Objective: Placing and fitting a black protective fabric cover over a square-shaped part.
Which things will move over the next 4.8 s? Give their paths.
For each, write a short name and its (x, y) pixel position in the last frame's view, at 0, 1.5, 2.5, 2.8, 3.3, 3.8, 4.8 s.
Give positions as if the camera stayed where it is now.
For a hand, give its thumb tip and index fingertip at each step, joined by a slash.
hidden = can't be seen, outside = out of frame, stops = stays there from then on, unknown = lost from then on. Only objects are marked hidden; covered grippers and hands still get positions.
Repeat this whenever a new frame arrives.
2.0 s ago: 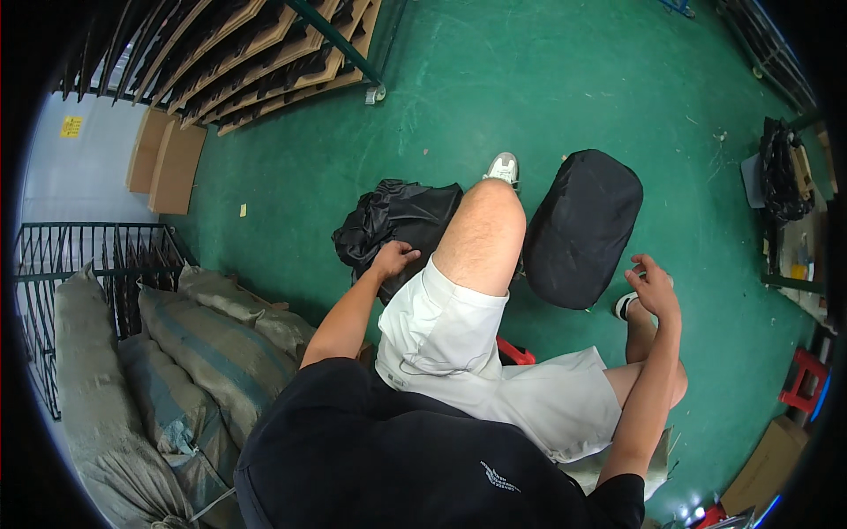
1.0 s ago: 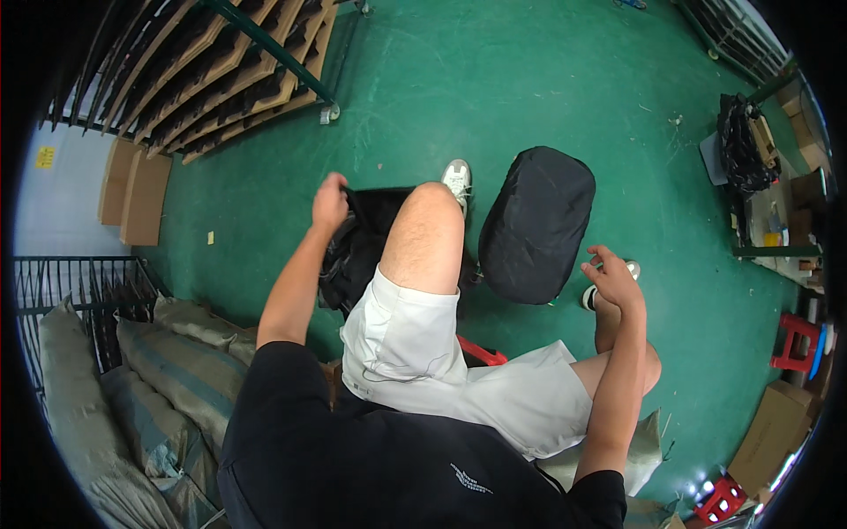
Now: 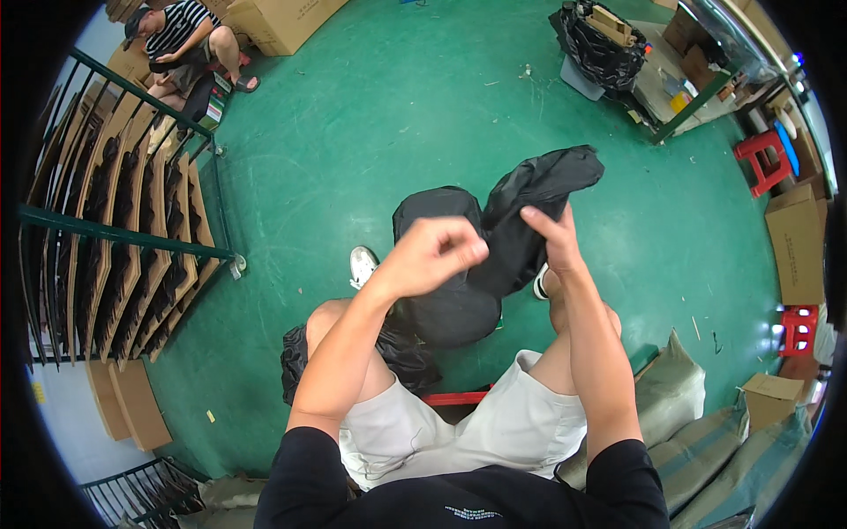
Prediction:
black fabric cover: (529, 205) (465, 220) (481, 206) (468, 201) (474, 217) (453, 223) (471, 266)
left hand: (483, 253)/(478, 255) (410, 183)/(443, 184) (394, 213)/(384, 234) (388, 198)/(372, 215) (412, 200)/(387, 203) (403, 202)/(420, 210) (465, 273)/(496, 220)
right hand: (527, 210)/(532, 182) (528, 200)/(535, 199) (575, 202)/(578, 213) (555, 203)/(559, 194) (532, 196)/(520, 189) (510, 254)/(482, 227) (517, 243)/(491, 200)

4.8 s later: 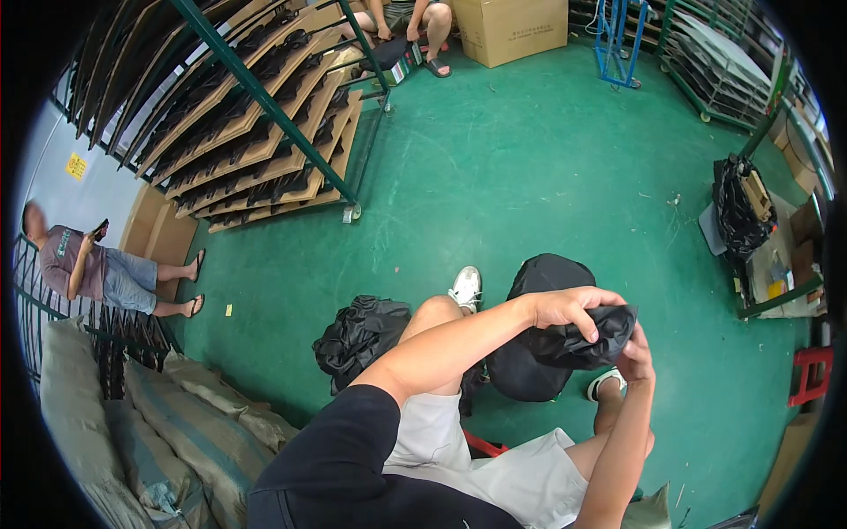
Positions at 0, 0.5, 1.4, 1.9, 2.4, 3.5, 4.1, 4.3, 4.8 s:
black fabric cover: (589, 337) (584, 349) (613, 336) (609, 333) (581, 317) (605, 343) (557, 317) (564, 308) (568, 281)
left hand: (592, 339)/(628, 313) (596, 332)/(621, 313) (612, 310)/(613, 303) (610, 292)/(624, 286) (584, 244)/(597, 248) (607, 345)/(608, 282) (567, 277)/(577, 261) (569, 267)/(572, 265) (495, 211)/(544, 217)
right hand: (630, 338)/(623, 296) (625, 344)/(605, 317) (675, 319)/(652, 301) (664, 315)/(640, 301) (631, 336)/(609, 324) (615, 308)/(618, 280) (562, 346)/(570, 343) (577, 315)/(581, 321) (600, 325)/(612, 280)

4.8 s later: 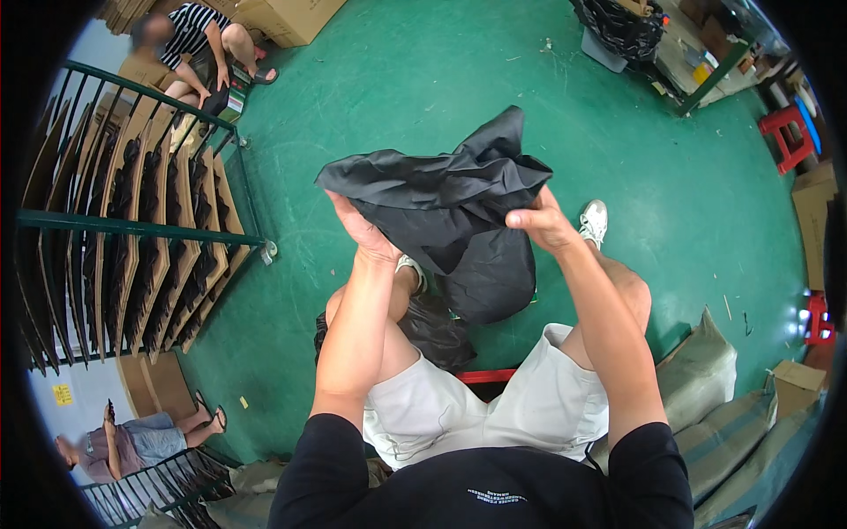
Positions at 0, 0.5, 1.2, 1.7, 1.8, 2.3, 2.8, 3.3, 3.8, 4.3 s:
black fabric cover: (443, 196) (464, 180) (508, 213) (491, 205) (502, 204) (544, 206) (505, 209) (499, 236) (472, 180) (486, 219)
left hand: (325, 185)/(370, 156) (390, 152)/(435, 139) (413, 183)/(435, 181) (405, 179)/(429, 183) (414, 178)/(439, 183) (476, 219)/(500, 217) (440, 203)/(457, 177) (461, 236)/(465, 237) (415, 176)/(418, 164) (436, 205)/(436, 201)
right hand: (510, 216)/(503, 161) (528, 178)/(539, 155) (574, 194)/(561, 182) (578, 173)/(547, 173) (589, 172)/(557, 166) (608, 172)/(580, 156) (601, 159)/(556, 158) (537, 219)/(534, 206) (516, 150)/(508, 132) (532, 174)/(532, 189)

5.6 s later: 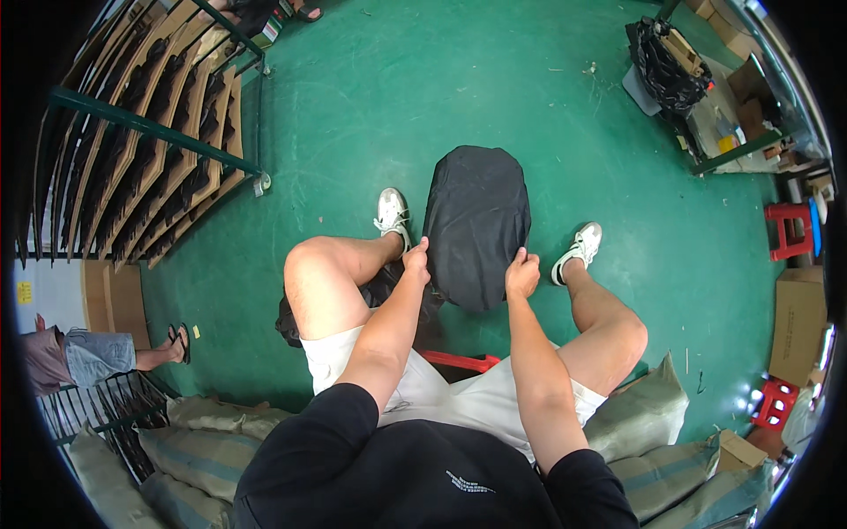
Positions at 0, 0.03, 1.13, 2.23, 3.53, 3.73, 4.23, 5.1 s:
left hand: (426, 235)/(425, 243) (426, 237)/(425, 246) (433, 201)/(438, 212) (426, 225)/(429, 237) (466, 273)/(463, 260) (353, 329)/(354, 319) (355, 315)/(341, 305) (210, 197)/(243, 191)
right hand: (524, 250)/(527, 257) (523, 250)/(528, 259) (550, 210)/(551, 218) (529, 247)/(526, 257) (557, 249)/(563, 254) (564, 189)/(563, 190) (542, 226)/(543, 217) (518, 227)/(517, 212)

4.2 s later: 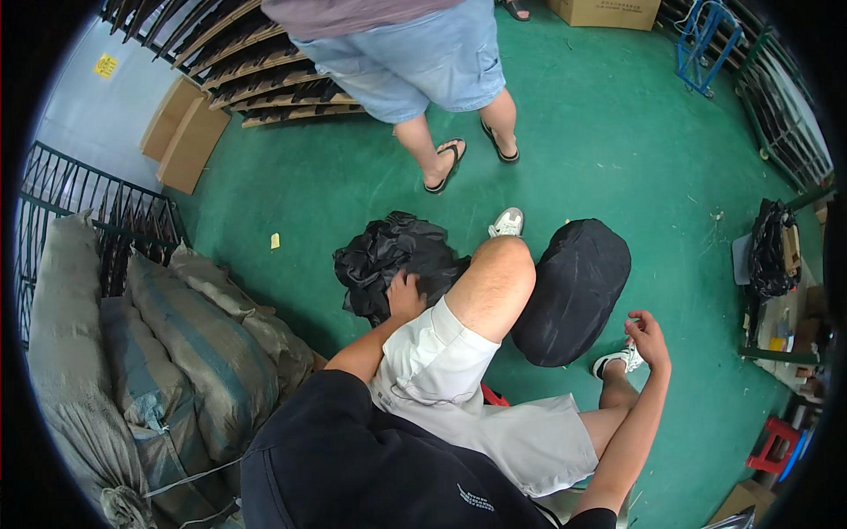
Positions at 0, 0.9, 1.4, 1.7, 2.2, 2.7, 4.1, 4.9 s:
black fabric cover: hidden (472, 195) (690, 287) (677, 275) (662, 276) hidden (654, 304) (647, 304)
left hand: (423, 295)/(416, 278) (453, 120)/(492, 143) (666, 283)/(652, 274) (654, 298)/(640, 283) unknown
right hand: (627, 323)/(630, 317) (616, 314)/(620, 301) (700, 309)/(688, 279) (683, 291)/(666, 270) (689, 267)/(672, 249) unknown

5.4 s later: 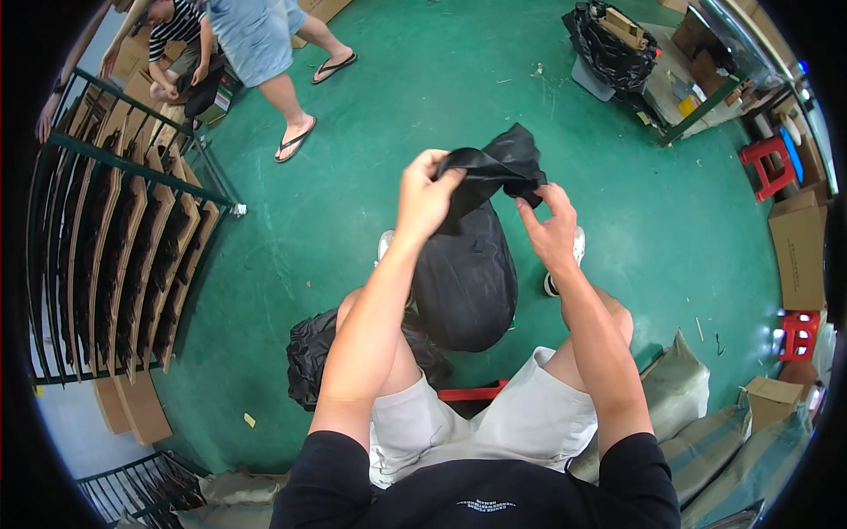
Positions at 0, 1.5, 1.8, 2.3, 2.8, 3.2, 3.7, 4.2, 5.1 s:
black fabric cover: (492, 169) (534, 212) (518, 200) (501, 208) (479, 204) (474, 219) (474, 279) (457, 301) (455, 256)
left hand: (463, 167)/(461, 158) (465, 189)/(480, 194) (441, 169)/(451, 151) (420, 155)/(449, 156) (409, 191)/(426, 157) (388, 224)/(411, 154) (397, 288)/(427, 226) (397, 284)/(397, 282) (389, 210)/(391, 221)
right hand: (519, 206)/(530, 194) (593, 197)/(567, 182) (600, 200)/(575, 187) (587, 170)/(550, 157) (577, 211)/(562, 208) (566, 230)/(557, 211) (557, 257)/(539, 233) (523, 264)/(519, 264) (493, 192)/(495, 195)

